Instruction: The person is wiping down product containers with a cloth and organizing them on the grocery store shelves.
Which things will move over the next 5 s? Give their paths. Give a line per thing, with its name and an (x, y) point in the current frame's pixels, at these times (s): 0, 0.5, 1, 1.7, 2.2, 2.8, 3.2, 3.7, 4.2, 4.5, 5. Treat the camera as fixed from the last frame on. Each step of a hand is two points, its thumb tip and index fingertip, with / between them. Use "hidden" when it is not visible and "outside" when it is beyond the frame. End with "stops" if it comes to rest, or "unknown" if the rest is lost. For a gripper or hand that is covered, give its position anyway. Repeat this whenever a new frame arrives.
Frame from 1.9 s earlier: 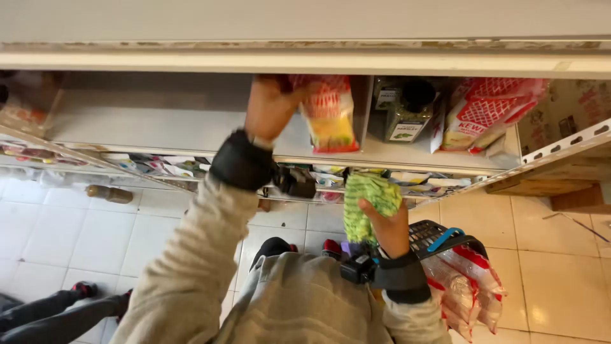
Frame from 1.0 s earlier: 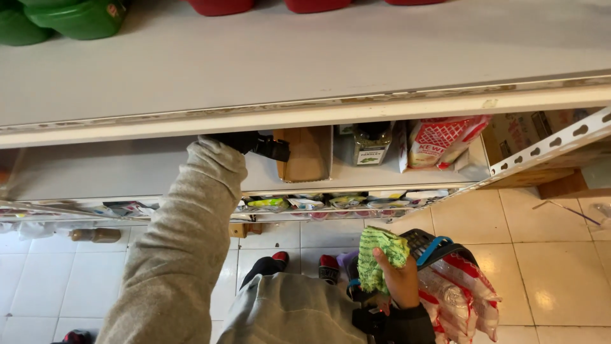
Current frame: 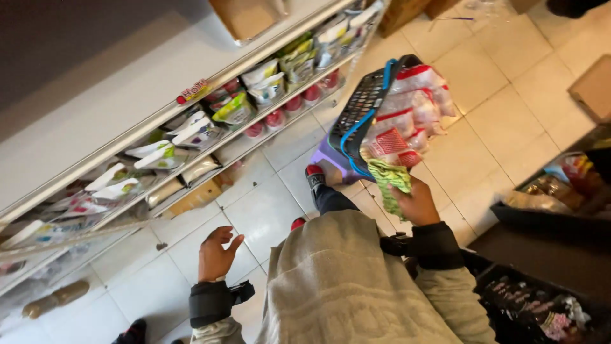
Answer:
green striped cloth: (390, 183) (452, 196) (476, 158) (461, 153) (442, 153) (434, 152) (470, 147) (500, 167) (511, 126) (521, 141) (497, 80)
small Kewpie mayonnaise pouch: hidden (409, 162) (412, 150) (386, 165) (397, 157) (396, 168) (396, 168) (396, 168) (396, 168) (396, 168) hidden
yellow-capped sesame dressing bottle: hidden hidden (371, 116) (371, 116) (371, 116) (371, 116) hidden hidden hidden hidden (500, 77)
left hand: (240, 235)/(228, 228) (317, 193)/(308, 180) (422, 153)/(408, 160) (406, 157)/(400, 163) (420, 148)/(414, 148) (305, 82)/(289, 81) outside (404, 142)/(406, 135) (369, 123)/(360, 114) (379, 120)/(374, 115) (497, 85)/(485, 77)
right hand: (390, 187)/(390, 178) (450, 200)/(449, 192) (476, 155)/(471, 154) (459, 150)/(455, 151) (438, 150)/(433, 149) (432, 147)/(431, 147) (473, 142)/(474, 137) (504, 165)/(504, 161) (513, 126)/(509, 123) (520, 136)/(512, 131) (507, 88)/(495, 64)

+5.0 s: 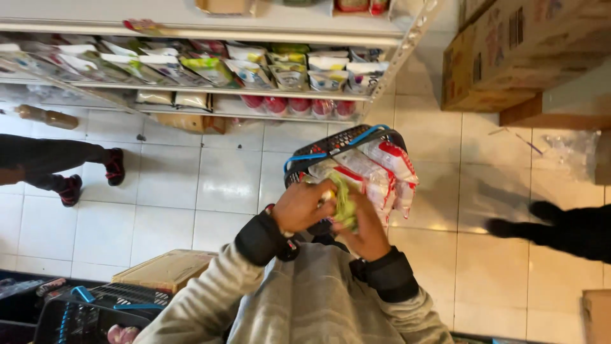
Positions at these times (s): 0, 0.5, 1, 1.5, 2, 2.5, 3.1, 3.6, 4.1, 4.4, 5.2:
green striped cloth: (343, 201) (301, 199) (181, 184) (299, 208) (306, 150) (319, 154) (284, 62) (287, 47) (291, 48) (289, 48) (336, 199)
yellow-capped sesame dressing bottle: (329, 198) (257, 225) (193, 155) (261, 174) (282, 95) outside outside outside outside outside outside
left hand: (334, 204)/(334, 190) (242, 179)/(246, 180) (157, 105)/(178, 121) (232, 134)/(248, 142) (275, 72)/(273, 63) outside outside outside outside outside outside
right hand: (343, 215)/(356, 187) (288, 207)/(297, 190) (190, 210)/(170, 188) (303, 197)/(309, 183) (315, 180)/(311, 154) (329, 148)/(329, 141) (293, 77)/(294, 50) (293, 65)/(298, 39) (298, 63)/(303, 36) (298, 64)/(302, 36) (337, 212)/(354, 197)

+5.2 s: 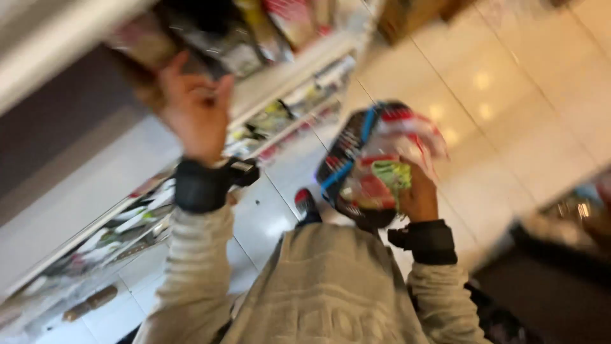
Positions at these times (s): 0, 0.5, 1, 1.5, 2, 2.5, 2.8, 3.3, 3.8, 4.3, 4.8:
green striped cloth: (391, 179) (480, 211) (513, 205) (509, 211) (414, 153) (382, 143) (382, 144) (429, 147) (385, 197) (394, 243) (403, 279)
yellow-capped sesame dressing bottle: hidden hidden hidden hidden hidden hidden (360, 154) (414, 178) (425, 245) (358, 311) (397, 276)
left hand: (228, 82)/(194, 71) (376, 147)/(366, 144) (353, 137)/(345, 130) (355, 142)/(344, 136) (349, 140)/(334, 132) (345, 150)/(341, 150) (367, 158)/(353, 158) (412, 185)/(404, 181) (423, 275)/(413, 246) (361, 336)/(348, 295) (372, 289)/(379, 239)
right hand: (403, 187)/(404, 165) (490, 206)/(488, 206) (520, 200)/(516, 197) (511, 206)/(507, 201) (421, 152)/(411, 145) (383, 125)/(381, 127) (384, 127)/(382, 128) (431, 164)/(416, 151) (424, 206)/(403, 187) (408, 250)/(401, 230) (408, 300)/(392, 284)

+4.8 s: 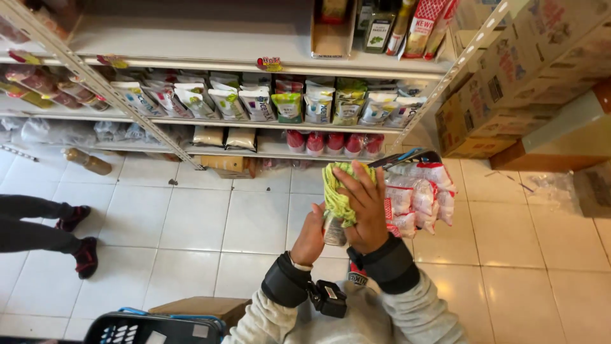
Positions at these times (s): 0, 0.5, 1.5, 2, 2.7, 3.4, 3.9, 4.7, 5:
green striped cloth: (344, 191) (385, 174) (414, 210) (418, 233) (412, 170) (368, 209) (360, 144) (331, 204) (414, 146)
yellow-capped sesame dressing bottle: (335, 222) (374, 205) (383, 182) (378, 192) (406, 197) (353, 184) (319, 176) (309, 164) (333, 163)
left hand: (315, 205)/(342, 196) (336, 200)/(377, 180) (367, 185)/(395, 178) (361, 191)/(379, 179) (406, 187)/(401, 174) (359, 223)/(351, 206) (309, 167)/(320, 158) (291, 156)/(323, 149) (312, 155)/(333, 146)
right hand: (336, 209)/(334, 190) (380, 194)/(374, 165) (427, 232)/(416, 222) (435, 231)/(414, 231) (420, 177)/(410, 158) (366, 229)/(360, 201) (365, 144)/(353, 135) (350, 197)/(329, 209) (438, 146)/(410, 131)

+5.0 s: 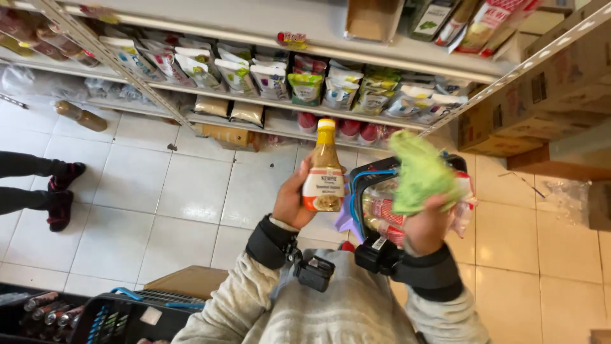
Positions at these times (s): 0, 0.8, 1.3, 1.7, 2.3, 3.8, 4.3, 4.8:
green striped cloth: (422, 175) (392, 165) (381, 162) (327, 165) (397, 136) (406, 127) (400, 127) (390, 112)
yellow-capped sesame dressing bottle: (325, 170) (382, 201) (315, 156) (314, 108) (396, 36) outside stops
brown cardboard display tray: (372, 19) (372, 19) (372, 19) (372, 19) (372, 19) (363, 9) (365, 28) (364, 30)
left hand: (300, 161)/(327, 150) (336, 177)/(375, 163) (288, 141)/(326, 139) (296, 103)/(319, 93) (399, 49)/(395, 25) (396, 34)/(390, 21) (341, 30)/(338, 27) (334, 38)/(335, 43)
right hand: (452, 184)/(421, 152) (396, 186)/(388, 165) (404, 166)/(376, 144) (324, 172)/(329, 149) (408, 137)/(404, 127) (413, 130)/(410, 124) (406, 128)/(402, 121) (395, 113)/(393, 104)

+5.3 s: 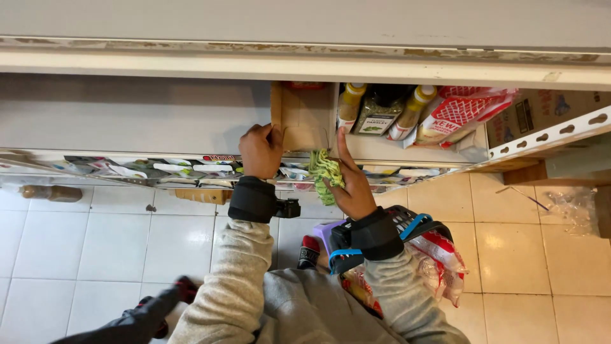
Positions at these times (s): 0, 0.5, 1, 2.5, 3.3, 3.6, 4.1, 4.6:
green striped cloth: (326, 175) (333, 177) (329, 183) outside (465, 326) (461, 323) outside outside
small Kewpie mayonnaise pouch: (372, 296) (372, 296) (372, 296) (372, 296) (386, 284) (441, 331) outside outside
brown cardboard display tray: (305, 118) (306, 117) (304, 111) (294, 125) hidden hidden hidden hidden
left hand: (278, 126)/(275, 129) (282, 127)/(276, 124) (279, 134)/(276, 120) (325, 221)/(318, 209) (378, 289)/(380, 283) (428, 326)/(427, 325) outside (386, 339)/(426, 322)
right hand: (326, 179)/(323, 163) (335, 187)/(332, 165) (331, 188)/(329, 167) outside (470, 329)/(467, 315) (463, 343)/(456, 310) outside/(416, 324) outside

